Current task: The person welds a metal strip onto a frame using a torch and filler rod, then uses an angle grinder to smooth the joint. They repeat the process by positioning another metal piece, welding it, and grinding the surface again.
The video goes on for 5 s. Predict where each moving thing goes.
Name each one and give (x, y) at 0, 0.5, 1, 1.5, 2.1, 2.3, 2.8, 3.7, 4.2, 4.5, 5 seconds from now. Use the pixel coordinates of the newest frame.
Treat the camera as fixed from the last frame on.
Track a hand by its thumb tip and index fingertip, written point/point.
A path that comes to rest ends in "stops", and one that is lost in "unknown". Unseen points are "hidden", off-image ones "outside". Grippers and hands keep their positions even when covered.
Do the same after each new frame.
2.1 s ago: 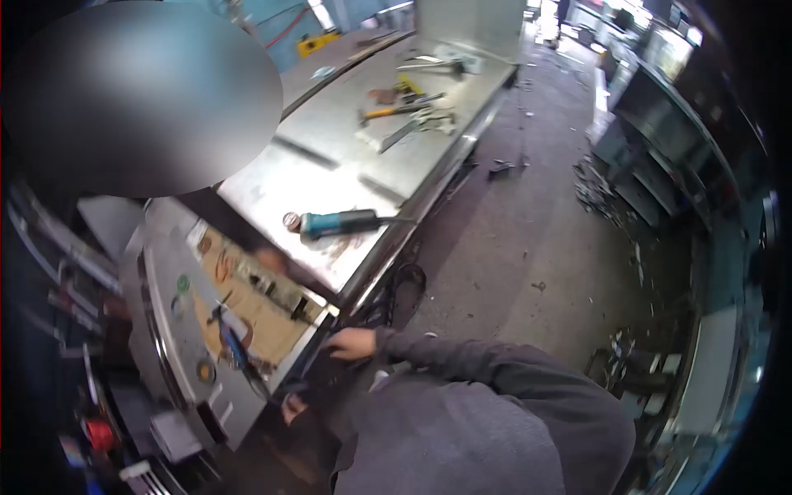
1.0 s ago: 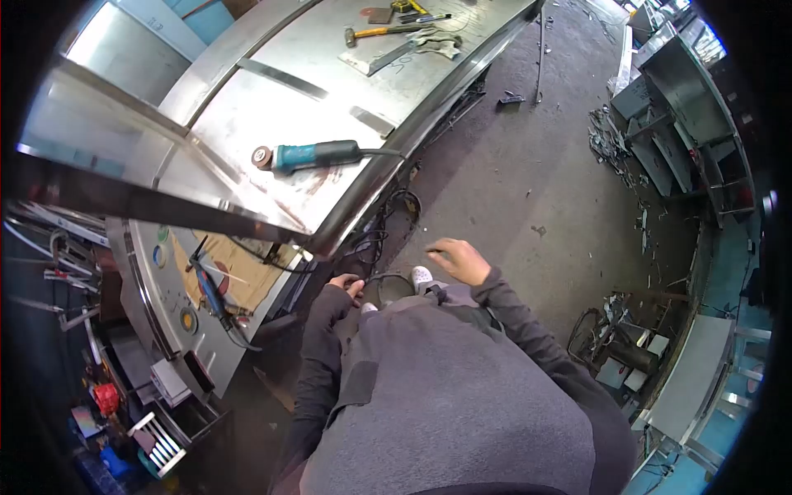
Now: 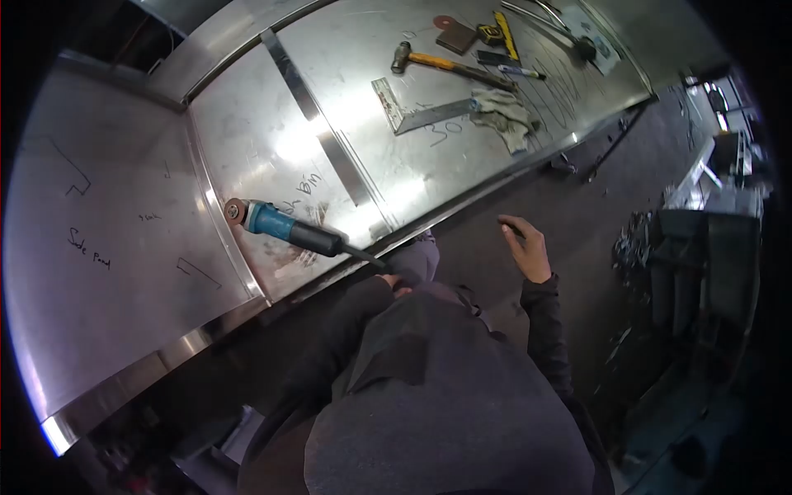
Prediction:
left hand: (406, 290)/(399, 279) (382, 208)/(361, 190) (408, 217)/(392, 214) (431, 223)/(413, 218) (465, 259)/(463, 261) (473, 331)/(471, 330) (468, 357)/(469, 352) unknown
right hand: (506, 226)/(504, 216) (498, 109)/(493, 99) unknown

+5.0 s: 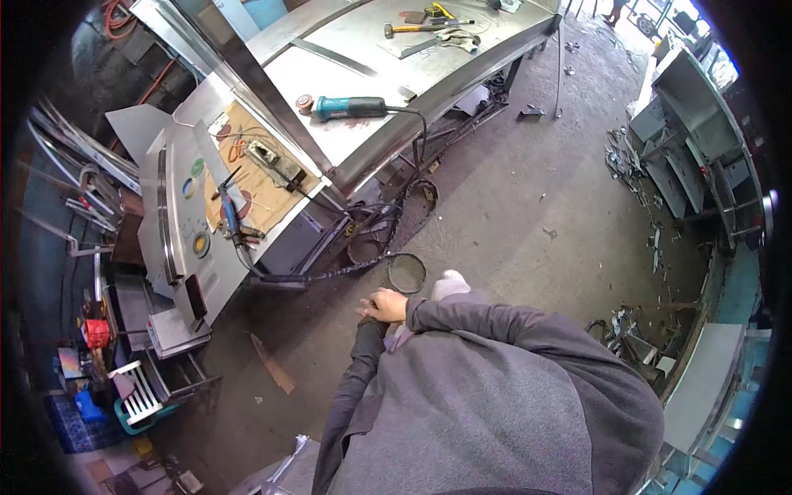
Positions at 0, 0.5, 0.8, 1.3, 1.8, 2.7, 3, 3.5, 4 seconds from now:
right hand: (363, 312)/(368, 306) (384, 297)/(393, 292) (397, 293)/(404, 290) (399, 298)/(404, 290) (402, 294)/(396, 287) (415, 291)/(394, 288) (412, 299)/(396, 300) (417, 284)/(403, 282) (333, 224)/(327, 232)

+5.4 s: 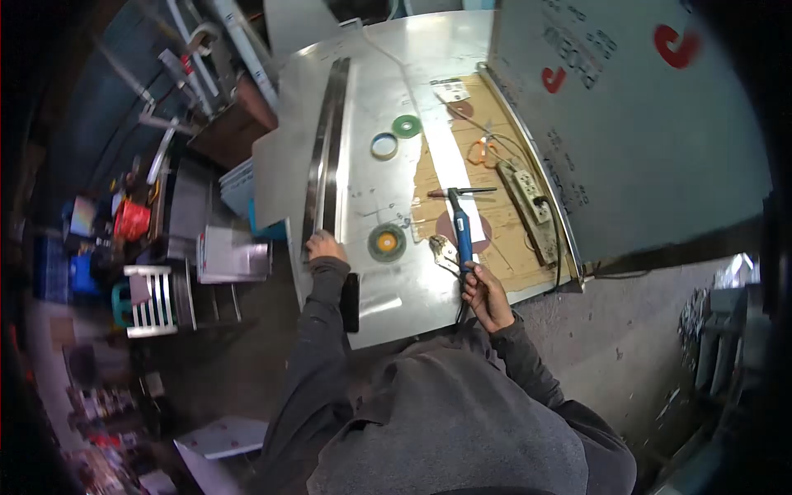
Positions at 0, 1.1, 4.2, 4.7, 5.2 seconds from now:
long stainless steel channel strip: (333, 155) (489, 409) hidden hidden (722, 219)
left hand: (338, 244)/(319, 230) (441, 288)/(447, 299) unknown
right hand: (480, 267)/(465, 264) (507, 451)/(521, 438) unknown

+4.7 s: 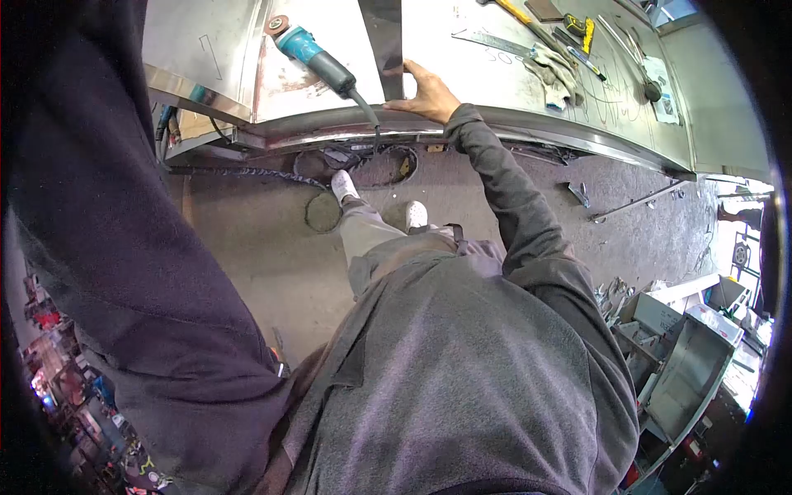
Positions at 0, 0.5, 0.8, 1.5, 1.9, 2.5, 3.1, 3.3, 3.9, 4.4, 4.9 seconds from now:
teal angle grinder: (312, 57) (312, 57) (312, 57) (312, 57) (312, 57) (312, 57) (303, 69) (321, 62) (333, 118) (341, 121) (350, 119)
long stainless steel channel strip: hidden (512, 37) (580, 89) (599, 110) (606, 78) (608, 92) stops

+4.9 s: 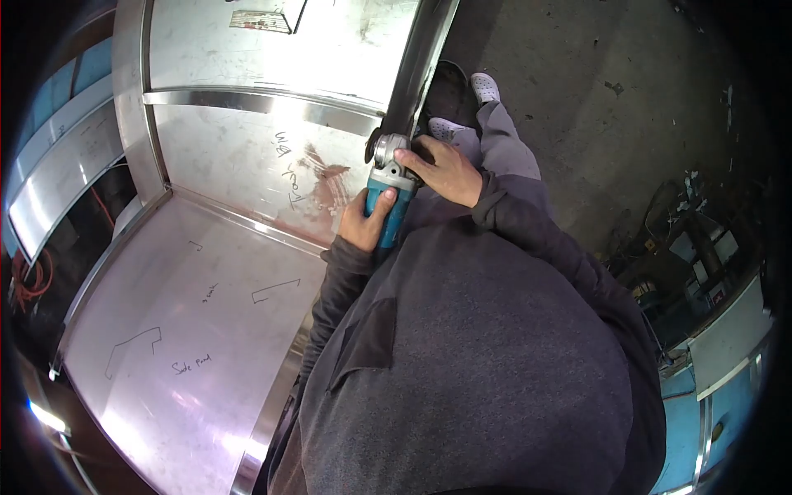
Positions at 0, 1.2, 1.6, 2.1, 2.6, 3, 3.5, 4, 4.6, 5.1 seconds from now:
teal angle grinder: (387, 198) (293, 190) (297, 204) (314, 218) stops
red cutting disc with yellow label: hidden hidden (291, 285) (291, 285) (291, 285) (291, 285) (291, 285) (290, 288) (356, 323) (477, 317)
left hand: (392, 187)/(383, 192) (322, 190)/(287, 200) (317, 205)/(289, 212) (508, 299)/(491, 300) (539, 305)/(536, 303) (507, 333)/(506, 331) (476, 329)/(476, 327) (406, 331)/(405, 328) (385, 311)/(382, 304) (398, 286)/(395, 274)
right hand: (398, 152)/(417, 150) (572, 136)/(582, 130) (606, 211)/(612, 206) (593, 182)/(601, 178) (487, 290)/(485, 281) (414, 311)/(403, 309) (316, 291)/(307, 283) (303, 285)/(276, 280) (361, 335)/(359, 308) (477, 323)/(478, 310)

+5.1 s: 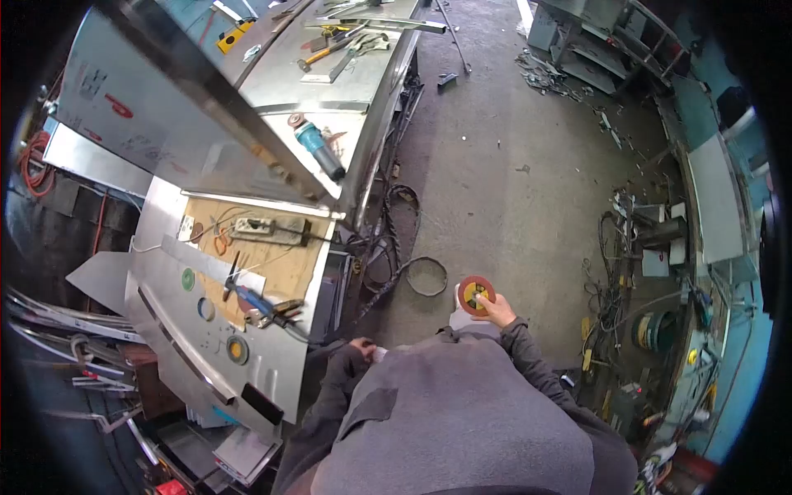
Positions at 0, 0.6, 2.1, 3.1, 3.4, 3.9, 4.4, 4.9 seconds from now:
teal angle grinder: (317, 147) (317, 147) (394, 1) (397, 2) (396, 19) (383, 6) (389, 15) (420, 34)
red cutting disc with yellow label: (475, 296) (491, 198) hidden hidden hidden hidden hidden outside
left hand: (376, 346)/(372, 341) (361, 167)/(353, 164) outside outside (342, 6)/(357, 7) outside/(378, 1) (358, 3)/(367, 5) (400, 30)/(410, 37)
right hand: (477, 296)/(474, 293) (495, 193)/(496, 182) outside outside outside/(382, 4) outside/(382, 2) (410, 7)/(398, 25) (408, 3)/outside

